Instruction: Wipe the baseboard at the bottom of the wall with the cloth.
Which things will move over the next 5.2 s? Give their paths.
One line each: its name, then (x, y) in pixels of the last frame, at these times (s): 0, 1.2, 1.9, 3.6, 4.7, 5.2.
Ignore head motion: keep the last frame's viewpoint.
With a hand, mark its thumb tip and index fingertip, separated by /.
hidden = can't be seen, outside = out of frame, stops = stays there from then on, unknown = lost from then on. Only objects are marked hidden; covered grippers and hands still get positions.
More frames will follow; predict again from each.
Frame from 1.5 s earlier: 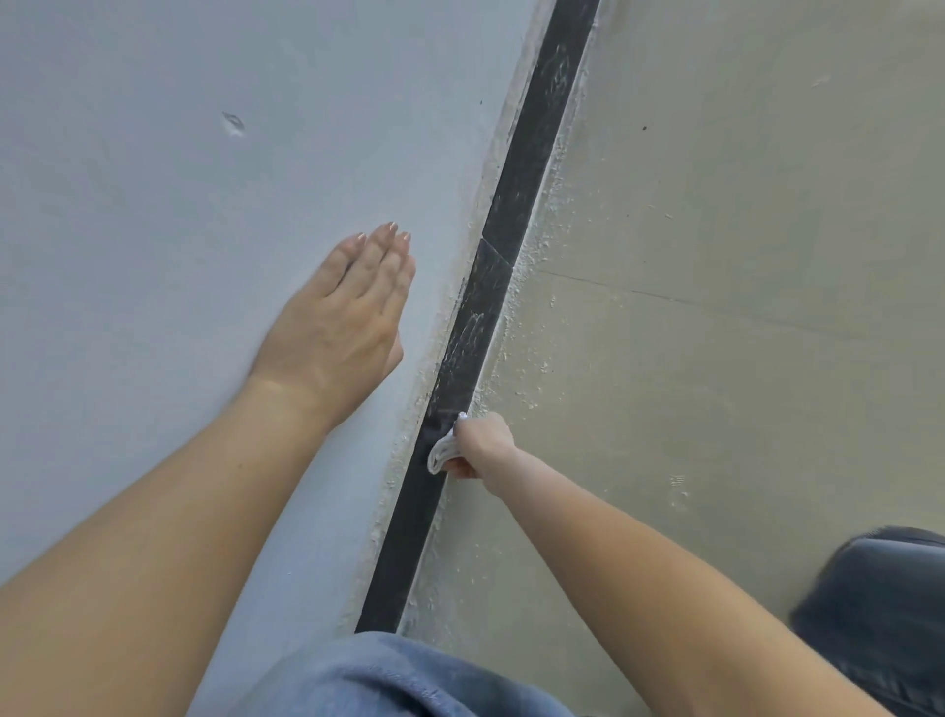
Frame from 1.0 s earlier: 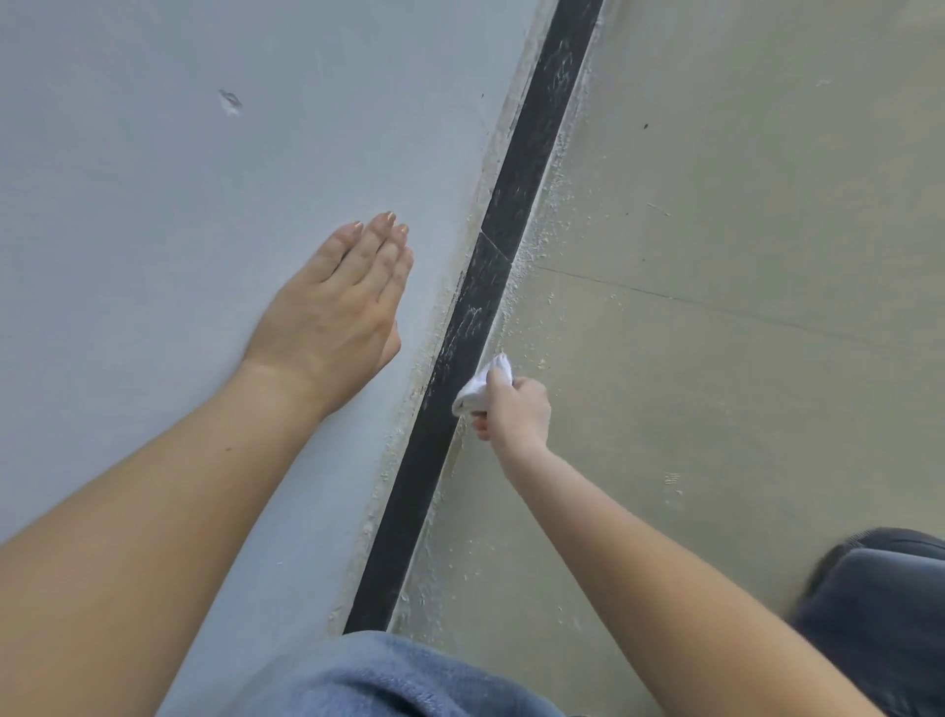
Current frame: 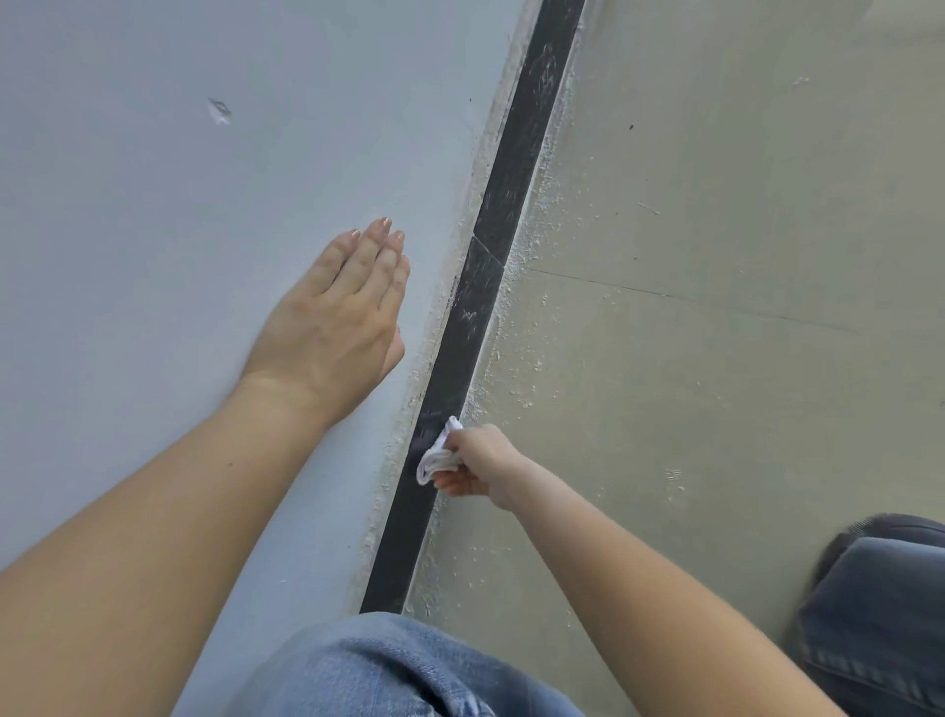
white folded cloth: (439, 455) (461, 328) (470, 312) (518, 126) (499, 254) (566, 54)
left hand: (391, 308)/(386, 238) (392, 306)/(386, 238) (405, 247)/(398, 178) (476, 89)/(477, 22) outside outside
right hand: (452, 441)/(443, 458) (478, 325)/(462, 322) (487, 294)/(477, 298) (532, 133)/(515, 127) (513, 239)/(502, 248) (584, 47)/(565, 59)

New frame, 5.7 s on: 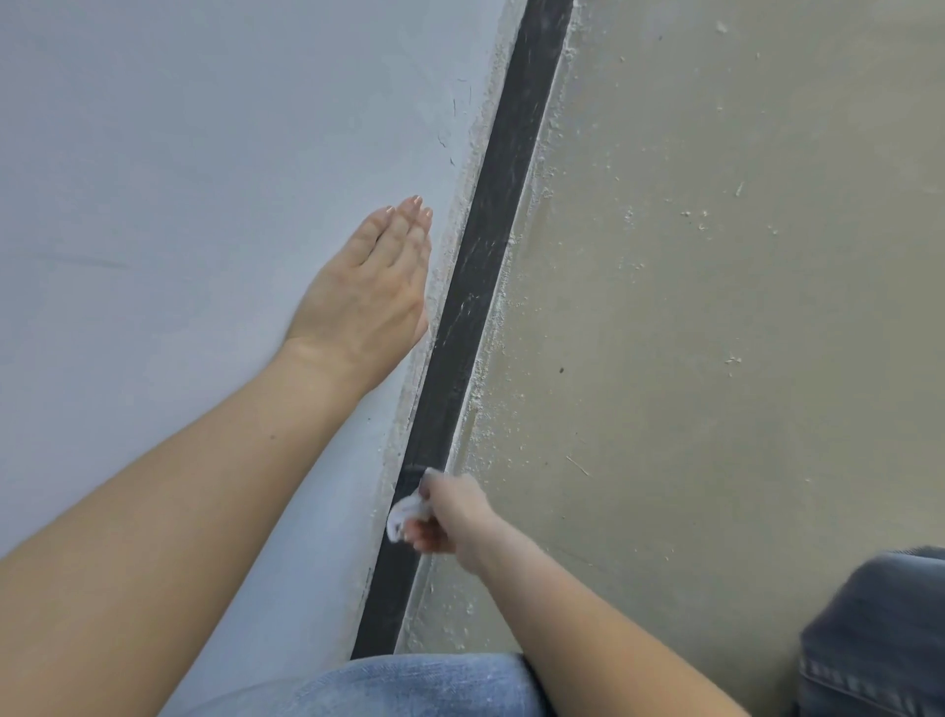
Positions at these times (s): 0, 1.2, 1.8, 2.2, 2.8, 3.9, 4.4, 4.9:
white folded cloth: (409, 510) (493, 244) (468, 345) (471, 297) (550, 140) (561, 112) (501, 236) (572, 71)
left hand: (427, 289)/(421, 218) (412, 267)/(425, 208) (411, 266)/(428, 206) (413, 268)/(431, 208) (437, 261)/(454, 187) outside outside outside
right hand: (428, 497)/(412, 515) (511, 240)/(493, 237) (485, 334)/(467, 345) (496, 272)/(483, 294) (573, 139)/(541, 151) (564, 110)/(569, 114) (513, 212)/(507, 224) (587, 78)/(574, 78)

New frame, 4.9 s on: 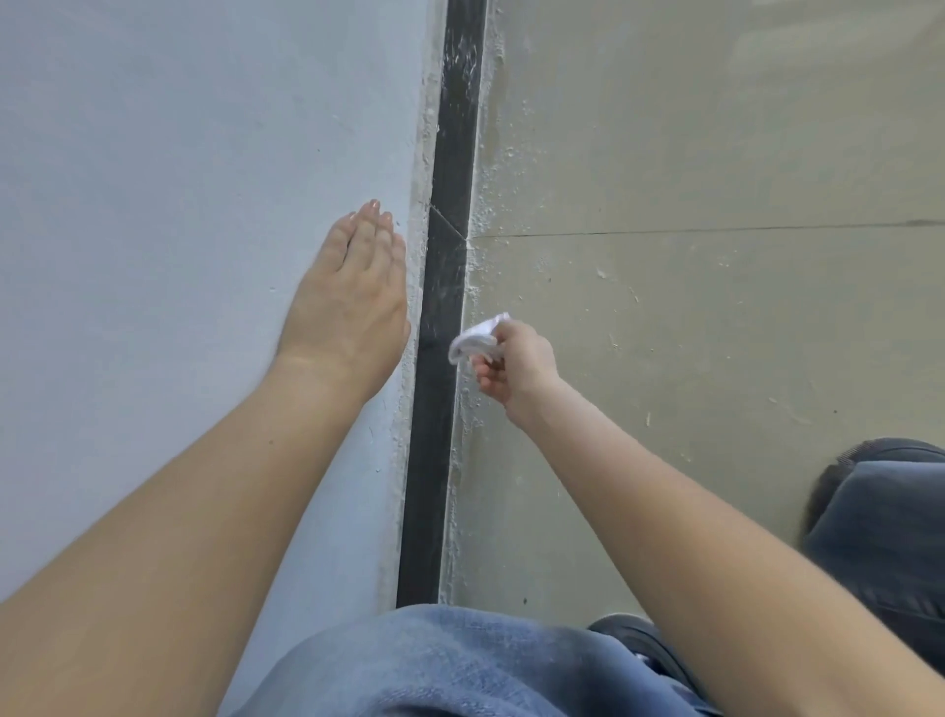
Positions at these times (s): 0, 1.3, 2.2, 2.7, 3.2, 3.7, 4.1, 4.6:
white folded cloth: (477, 339) (453, 303) (467, 202) (429, 229) (446, 349) (495, 154) (556, 82) (501, 53)
left hand: (401, 287)/(397, 215) (389, 285)/(385, 217) (382, 288)/(384, 226) (386, 285)/(386, 220) (385, 289)/(385, 225) (395, 298)/(391, 236) (457, 122)/(454, 45) outside
right hand: (491, 341)/(479, 346) (474, 292)/(464, 291) (490, 207)/(478, 206) (447, 214)/(435, 211) (455, 328)/(450, 349) (511, 151)/(494, 168) (568, 61)/(561, 86) (506, 56)/(508, 58)

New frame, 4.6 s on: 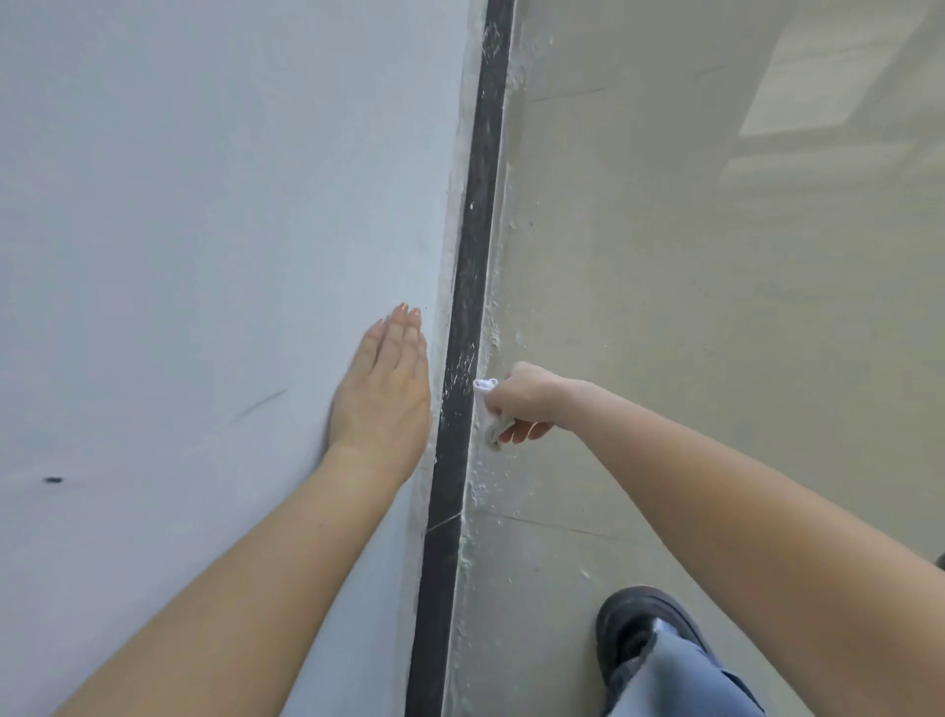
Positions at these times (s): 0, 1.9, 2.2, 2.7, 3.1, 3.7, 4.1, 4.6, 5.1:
white folded cloth: (492, 414) (472, 350) (486, 399) (465, 461) (506, 278) (469, 308) (480, 383) (468, 243) (493, 201)
left hand: (423, 379)/(424, 309) (430, 334)/(433, 278) (432, 332)/(438, 277) (431, 336)/(436, 281) (429, 333)/(433, 278) (426, 333)/(430, 279) (424, 335)/(428, 278) (420, 333)/(417, 281) (423, 241)/(418, 178)
right hand: (496, 411)/(496, 425) (485, 342)/(473, 341) (494, 387)/(480, 412) (473, 452)/(467, 450) (516, 284)/(514, 285) (488, 304)/(467, 287) (487, 374)/(476, 379) (481, 242)/(466, 250) (491, 184)/(498, 201)

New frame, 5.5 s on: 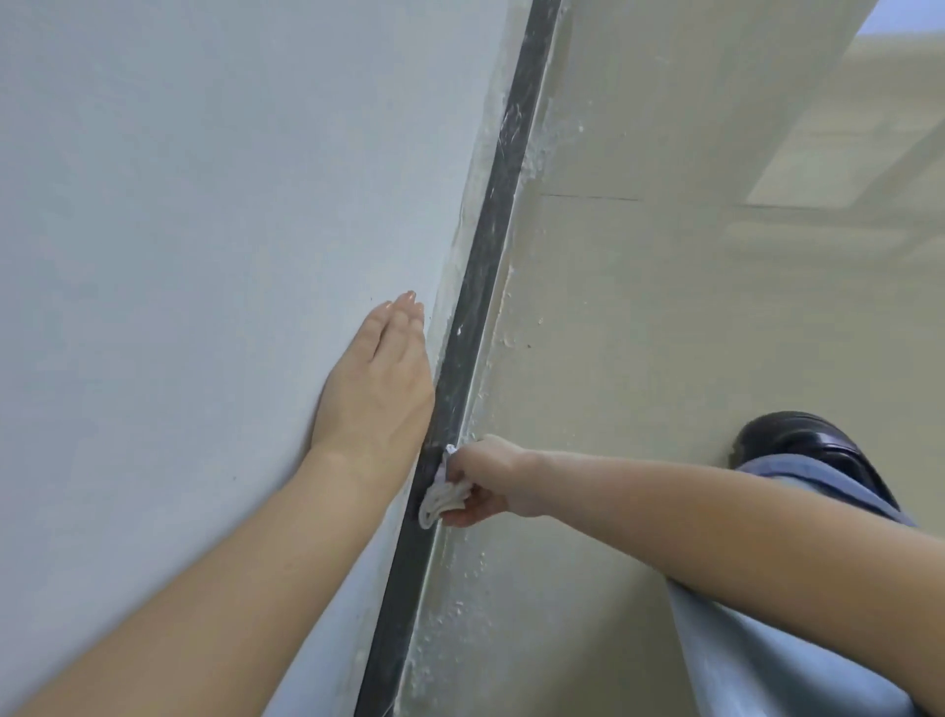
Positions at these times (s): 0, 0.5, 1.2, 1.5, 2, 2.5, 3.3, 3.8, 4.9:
white folded cloth: (442, 495) (507, 303) (481, 293) (470, 476) (499, 281) (475, 313) (481, 248) (500, 328) (507, 194)
left hand: (417, 375)/(435, 302) (439, 320)/(455, 255) (436, 313)/(432, 254) (435, 320)/(446, 255) (427, 320)/(438, 254) (434, 325)/(450, 249) (428, 314)/(428, 249) (450, 267)/(444, 212) (451, 251)/(443, 194)
right hand: (457, 481)/(448, 489) (521, 304)/(505, 306) (493, 295)/(476, 292) (481, 462)/(471, 474) (510, 277)/(503, 273) (489, 304)/(478, 306) (495, 246)/(482, 244) (511, 313)/(499, 329) (511, 178)/(500, 180)

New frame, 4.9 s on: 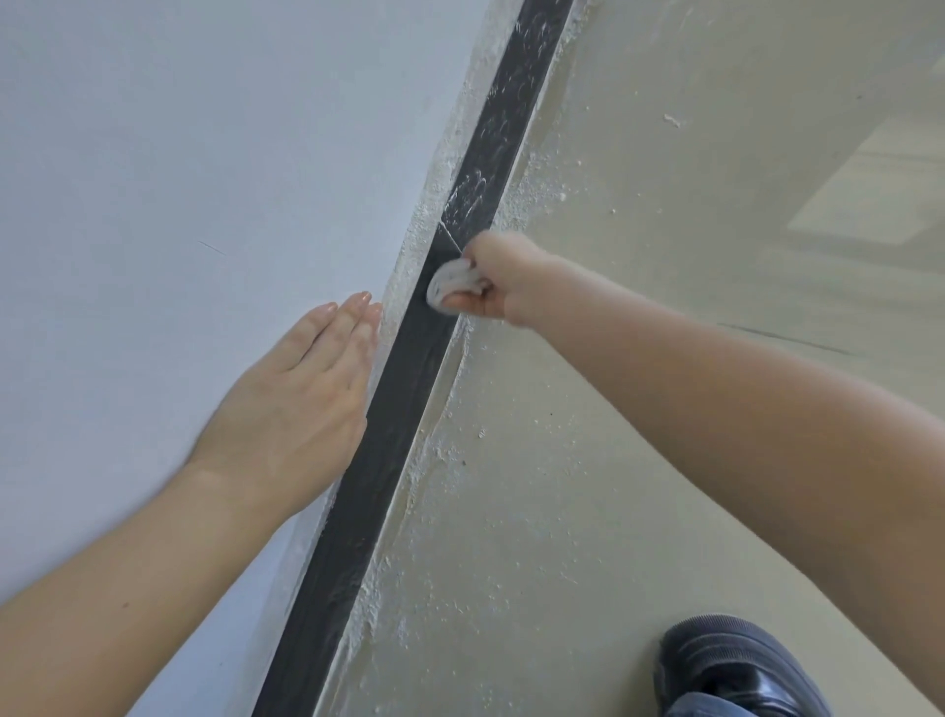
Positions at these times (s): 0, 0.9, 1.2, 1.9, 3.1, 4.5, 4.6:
white folded cloth: (453, 282) (521, 184) (444, 438) (545, 242) (422, 414) (526, 110) (532, 92)
left hand: (347, 380)/(346, 303) (356, 378)/(351, 304) (358, 382)/(347, 311) (397, 363)/(407, 273) (437, 149)/(452, 69) (470, 28)/outside (465, 25)/outside
right hand: (460, 264)/(445, 265) (531, 197)/(509, 199) (450, 433)/(448, 435) (554, 246)/(544, 245) (438, 402)/(424, 397) unknown

